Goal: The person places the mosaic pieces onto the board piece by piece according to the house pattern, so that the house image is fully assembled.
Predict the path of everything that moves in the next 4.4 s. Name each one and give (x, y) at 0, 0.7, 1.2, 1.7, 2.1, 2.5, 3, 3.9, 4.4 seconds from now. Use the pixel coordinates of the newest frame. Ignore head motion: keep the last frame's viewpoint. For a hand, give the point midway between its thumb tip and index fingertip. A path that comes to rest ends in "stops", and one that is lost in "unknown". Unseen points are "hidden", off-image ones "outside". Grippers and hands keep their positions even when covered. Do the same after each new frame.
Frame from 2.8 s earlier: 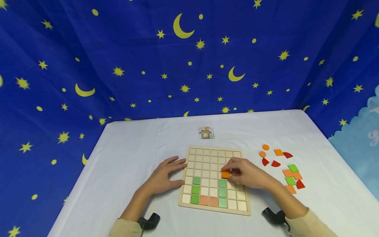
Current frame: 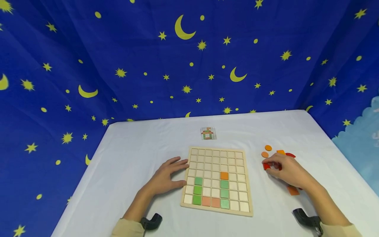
red quarter-circle tile: (266, 166) (246, 171) (239, 173) (236, 175) (233, 176) stops
right hand: (263, 168) (244, 172) (236, 174) (232, 176) (229, 176) (230, 177) (243, 171) (278, 155) (280, 158)

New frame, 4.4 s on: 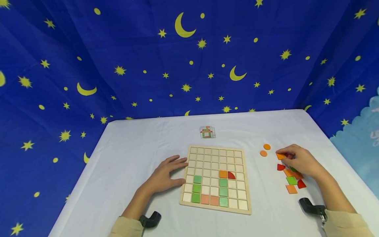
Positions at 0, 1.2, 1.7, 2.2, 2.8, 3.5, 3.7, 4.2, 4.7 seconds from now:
bright orange square tile: (281, 156) (268, 158) (251, 162) (238, 168) (224, 174) (217, 173) stops
right hand: (278, 157) (267, 159) (250, 162) (237, 168) (223, 174) (215, 173) stops

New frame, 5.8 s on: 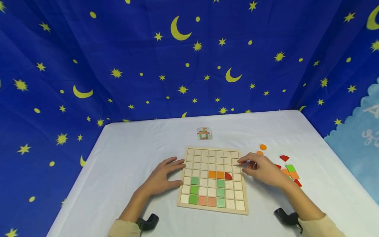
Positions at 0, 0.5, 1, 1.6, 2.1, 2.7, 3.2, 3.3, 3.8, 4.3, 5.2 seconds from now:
pale orange square tile: (285, 172) (285, 172) (285, 172) (285, 172) (277, 172) (270, 174) (257, 173) (255, 173) (243, 172) (235, 171) (222, 170)
red quarter-circle tile: (278, 166) (278, 166) (278, 166) (278, 166) (268, 167) (262, 168) stops
right hand: (239, 167) (259, 169) (281, 171) (282, 171) (273, 172) (266, 175) (255, 174) (253, 174) (241, 173) (232, 173) (220, 171)

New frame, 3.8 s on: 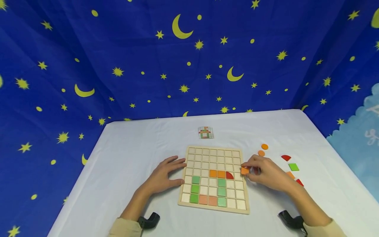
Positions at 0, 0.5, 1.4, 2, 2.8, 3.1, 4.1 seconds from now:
pale orange square tile: (245, 171) (237, 170) (224, 170) (219, 171) (219, 171) (215, 170) (205, 172)
right hand: (243, 172) (233, 173) (221, 171) (214, 172) (214, 174) (211, 171) (202, 174)

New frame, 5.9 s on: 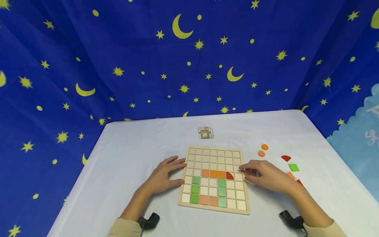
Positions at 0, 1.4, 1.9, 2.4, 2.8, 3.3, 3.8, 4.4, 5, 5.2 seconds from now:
pale orange square tile: (291, 175) (291, 175) (290, 175) (287, 173) (275, 171) (256, 173) (239, 177) (223, 174) (212, 172) (210, 173)
right hand: (241, 174) (286, 174) (287, 176) (285, 175) (272, 172) (254, 174) (237, 178) (220, 175) (209, 173) (208, 174)

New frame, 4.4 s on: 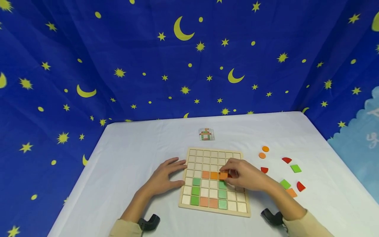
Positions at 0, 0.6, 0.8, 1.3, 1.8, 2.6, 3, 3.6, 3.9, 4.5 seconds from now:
pale orange square tile: (223, 176) (212, 173) (211, 174) (207, 171) (201, 171) (197, 173) stops
right hand: (221, 177) (210, 175) (208, 176) (204, 173) (198, 172) (196, 174) (196, 173) (209, 166) (223, 165) (246, 163)

